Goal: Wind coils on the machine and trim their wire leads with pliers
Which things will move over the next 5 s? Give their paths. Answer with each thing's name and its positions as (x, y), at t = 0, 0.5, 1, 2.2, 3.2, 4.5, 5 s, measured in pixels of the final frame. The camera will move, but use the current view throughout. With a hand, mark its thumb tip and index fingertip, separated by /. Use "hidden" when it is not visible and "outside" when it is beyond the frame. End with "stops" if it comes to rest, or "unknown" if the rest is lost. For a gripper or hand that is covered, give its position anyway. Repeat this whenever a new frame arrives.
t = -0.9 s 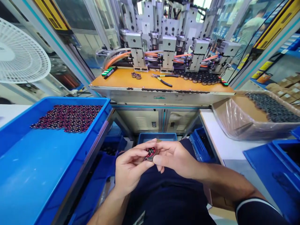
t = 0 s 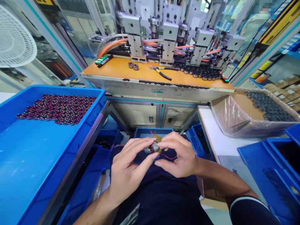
red wire-wound coil: (154, 148) (151, 149) (151, 151) (127, 138) (136, 148) (140, 148) (139, 149)
green and black cutting pliers: (160, 71) (160, 71) (160, 71) (168, 84) (158, 162) (166, 166) (163, 166)
left hand: (155, 155)/(156, 143) (151, 154)/(151, 148) (148, 159)/(152, 152) (127, 146)/(128, 141) (135, 155)/(138, 151) (139, 159)/(122, 151) (137, 159)/(123, 153)
right hand: (156, 162)/(156, 149) (166, 146)/(168, 153) (156, 150)/(161, 150) (174, 95)/(171, 84) (166, 176)/(151, 152) (175, 183)/(159, 155) (172, 186)/(153, 157)

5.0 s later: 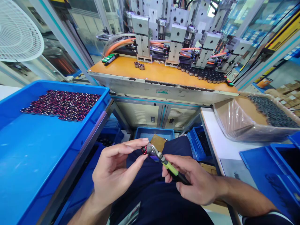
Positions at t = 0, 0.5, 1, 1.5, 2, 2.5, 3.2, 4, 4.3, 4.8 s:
red wire-wound coil: (147, 149) (145, 149) (146, 149) (141, 147) (69, 168) (40, 125) (44, 117) hidden hidden hidden
copper wire-wound coil: (137, 65) (137, 65) (137, 65) (137, 65) (137, 65) (137, 65) (137, 65) (138, 65) (114, 66) (137, 141)
green and black cutting pliers: (170, 166) (168, 165) (169, 164) (165, 144) (166, 95) (166, 71) (168, 71) (167, 72) (167, 72) (169, 73)
left hand: (143, 159)/(132, 152) (143, 159)/(131, 152) (143, 159)/(133, 151) (140, 150)/(137, 141) (60, 168)/(71, 161) (42, 117)/(41, 117) (55, 111)/(47, 110) (138, 67)/(129, 51) (122, 67)/(111, 54) (139, 148)/(118, 125)
right hand: (178, 187)/(160, 157) (175, 186)/(158, 156) (174, 184)/(160, 175) (171, 154)/(158, 142) unknown

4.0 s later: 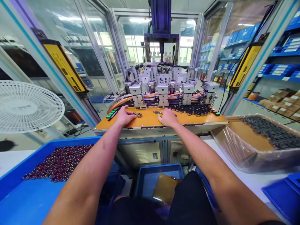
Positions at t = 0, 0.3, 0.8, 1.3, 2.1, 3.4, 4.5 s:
copper wire-wound coil: (135, 115) (115, 125) (131, 213) (141, 219) outside outside outside
left hand: (135, 117)/(128, 106) (121, 124)/(113, 117) (134, 220)/(111, 202) outside/(125, 199) outside/(128, 209) outside outside
right hand: (158, 117)/(161, 115) (157, 117)/(160, 114) (148, 205)/(138, 196) outside outside/(161, 223) outside/(160, 219) outside

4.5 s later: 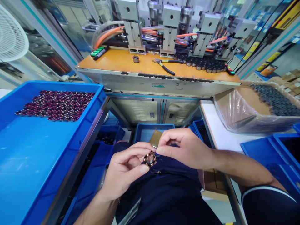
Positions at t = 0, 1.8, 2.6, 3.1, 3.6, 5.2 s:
copper wire-wound coil: (150, 160) (146, 164) (144, 168) (148, 164) (152, 159) (143, 167)
left hand: (149, 167)/(150, 153) (148, 177)/(154, 157) (140, 183)/(151, 160) (148, 179)/(155, 158) (153, 166)/(159, 151) (126, 192)/(138, 155)

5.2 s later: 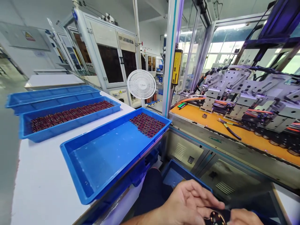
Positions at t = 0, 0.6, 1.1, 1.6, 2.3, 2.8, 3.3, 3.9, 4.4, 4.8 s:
copper wire-wound coil: (216, 219) (214, 209) (214, 201) (218, 205) (216, 199) (219, 203) (220, 200) (219, 199) (218, 202) (208, 189)
left hand: outside/(206, 202) outside/(201, 202) (213, 218)/(210, 201) (216, 209)/(221, 214) (213, 207)/(213, 195) (207, 185)/(209, 186) (218, 210)/(223, 195) (219, 207)/(223, 198) (213, 208)/(225, 202) (203, 196)/(216, 199)

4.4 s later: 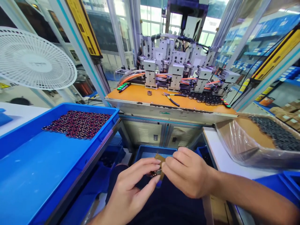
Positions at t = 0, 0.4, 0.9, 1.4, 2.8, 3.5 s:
copper wire-wound coil: (158, 171) (146, 167) (126, 158) (138, 162) (143, 170) (146, 172)
green and black cutting pliers: (171, 99) (171, 99) (171, 99) (168, 179) (170, 191) (167, 189)
left hand: (156, 178)/(162, 168) (144, 175)/(151, 173) (125, 165)/(127, 160) (139, 168)/(142, 164) (141, 177)/(130, 171) (142, 181)/(134, 172)
right hand: (168, 177)/(164, 173) (163, 118)/(165, 116) (167, 104)/(173, 101) (173, 191)/(163, 169) (173, 209)/(159, 183) (171, 215)/(158, 179)

